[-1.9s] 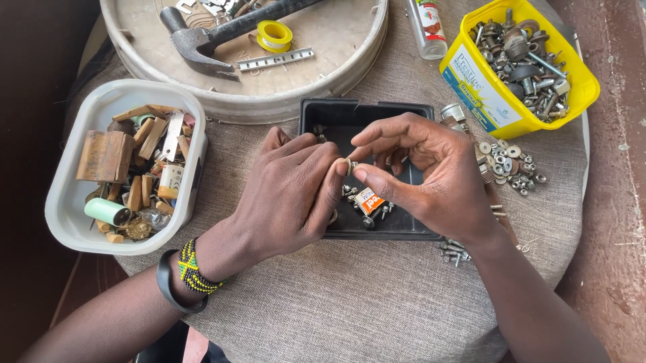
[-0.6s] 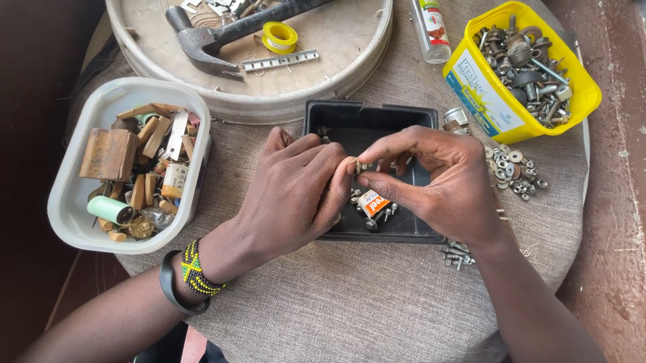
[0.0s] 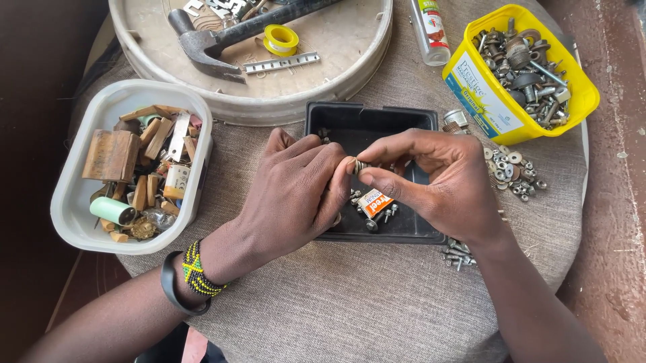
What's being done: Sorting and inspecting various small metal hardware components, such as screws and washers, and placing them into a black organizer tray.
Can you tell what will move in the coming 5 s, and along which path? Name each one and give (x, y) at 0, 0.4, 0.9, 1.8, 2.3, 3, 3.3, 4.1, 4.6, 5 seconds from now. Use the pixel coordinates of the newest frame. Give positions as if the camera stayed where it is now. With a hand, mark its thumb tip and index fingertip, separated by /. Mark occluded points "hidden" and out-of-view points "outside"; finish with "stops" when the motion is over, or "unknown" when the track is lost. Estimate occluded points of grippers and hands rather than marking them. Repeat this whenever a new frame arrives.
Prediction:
right hand: (362, 177)/(362, 159) (365, 172)/(371, 162) (364, 180)/(372, 160) (364, 167)/(365, 158) (358, 175)/(364, 161) (366, 171)/(368, 165) (366, 169)/(368, 163) (357, 174)/(372, 149) (357, 175)/(370, 147) (357, 178)/(376, 147)

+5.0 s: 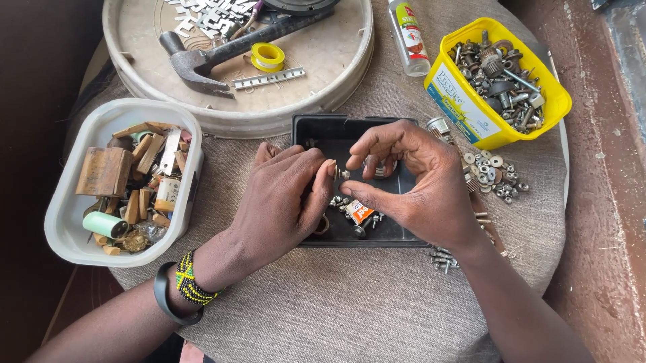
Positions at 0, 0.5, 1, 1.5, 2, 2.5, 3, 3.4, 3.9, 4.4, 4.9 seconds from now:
right hand: (341, 185)/(357, 156) (343, 184)/(355, 151) (343, 181)/(351, 153) (342, 185)/(348, 173) (341, 185)/(351, 180) (343, 181)/(349, 168) stops

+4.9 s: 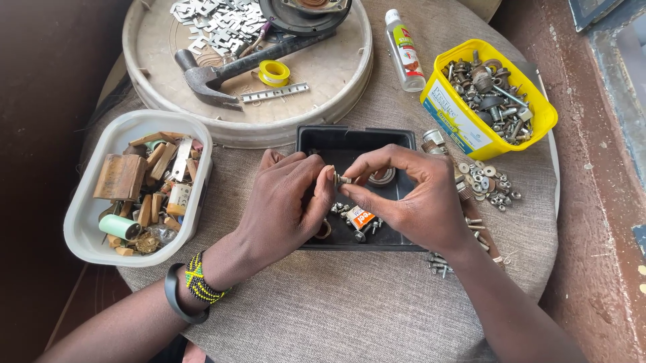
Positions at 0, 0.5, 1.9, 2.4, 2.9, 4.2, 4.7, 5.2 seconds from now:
small silver nut: (348, 180) (347, 178) (348, 180) (349, 180) (365, 165) hidden hidden hidden
wide flat metal washer: hidden hidden hidden hidden (333, 176) (338, 181) (344, 184) (340, 187)
left hand: (331, 172)/(317, 197) (330, 170)/(316, 194) (332, 172)/(316, 195) (330, 171)/(315, 195) (329, 170)/(314, 195) (333, 177)/(330, 189) (338, 182)/(334, 196) (334, 182)/(333, 201)
right hand: (345, 184)/(349, 177) (341, 191)/(345, 165) (339, 197)/(346, 164) (340, 193)/(350, 170) (362, 167)/(365, 162) (344, 190)/(336, 173) (348, 193)/(351, 183) (348, 193)/(345, 186)

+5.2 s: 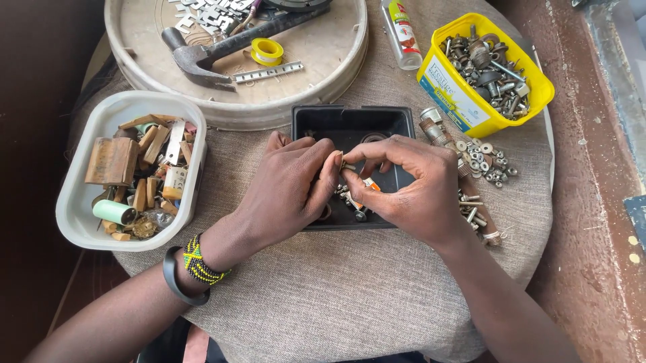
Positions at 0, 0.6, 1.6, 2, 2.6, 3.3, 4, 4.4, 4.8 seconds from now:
small metal washer: (344, 165) (344, 163) (345, 162) (347, 167) (348, 165) (454, 163) hidden hidden hidden
left hand: (335, 158)/(334, 178) (335, 158)/(333, 177) (337, 163)/(335, 180) (341, 163)/(335, 178) (337, 159)/(334, 177) (336, 157)/(332, 170) (344, 164)/(340, 173) stops
right hand: (350, 169)/(346, 161) (351, 166)/(347, 156) (348, 169)/(347, 163) (348, 177)/(352, 166) (344, 177)/(347, 162) (461, 166)/(468, 160) (512, 151)/(512, 140) (348, 180)/(352, 152) (346, 180)/(348, 154)

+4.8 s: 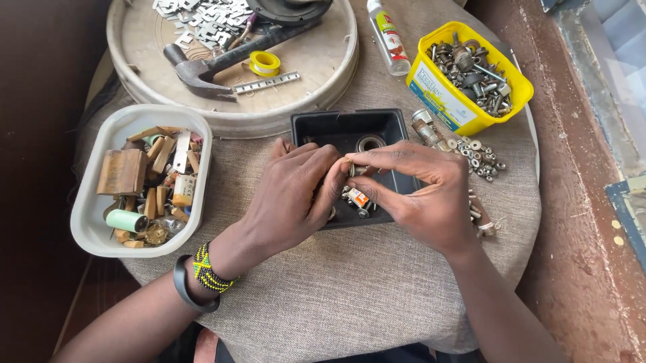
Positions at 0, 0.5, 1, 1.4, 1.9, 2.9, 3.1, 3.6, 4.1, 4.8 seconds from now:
wide flat metal washer: (352, 169) (360, 170) (358, 172) (358, 174) (361, 178) stops
left hand: (345, 167)/(330, 186) (354, 173)/(345, 175) (350, 169)/(333, 190) (354, 172)/(338, 189) (354, 178)/(336, 193) (356, 177)/(344, 182) (350, 170)/(332, 193) (353, 174)/(338, 189) (355, 175)/(343, 186) (353, 171)/(344, 195)
right hand: (349, 179)/(351, 154) (356, 179)/(359, 157) (353, 179)/(360, 158) (354, 180)/(362, 161) (360, 182)/(361, 164) (356, 182)/(359, 166) (354, 182)/(358, 166) (356, 181)/(355, 167) (357, 181)/(355, 175) (358, 187)/(361, 173)

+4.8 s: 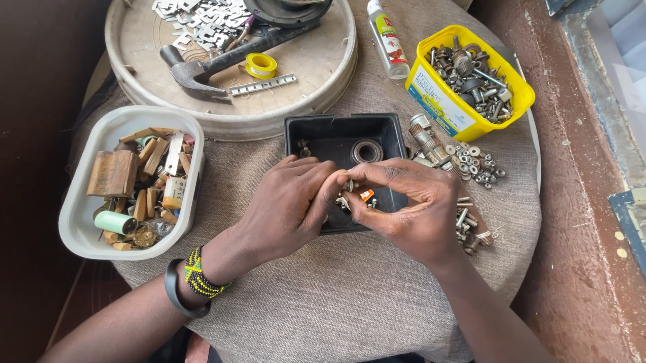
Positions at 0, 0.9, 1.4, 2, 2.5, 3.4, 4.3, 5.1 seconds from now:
wide flat metal washer: (350, 186) (356, 180) (354, 181) (355, 183) (363, 181) (356, 192) (360, 188) (360, 183)
left hand: (341, 178)/(333, 201) (344, 178)/(339, 186) (342, 178)/(340, 186) (345, 185)/(343, 183) (350, 189)/(346, 167) (341, 186)/(337, 200) (343, 185)/(340, 195) (345, 183)/(342, 182)
right hand: (346, 193)/(349, 180) (358, 187)/(358, 190) (355, 189)/(355, 191) (351, 191)/(353, 182) (356, 194)/(361, 174) (350, 198)/(354, 188) (354, 197)/(358, 185) (354, 191)/(357, 178)

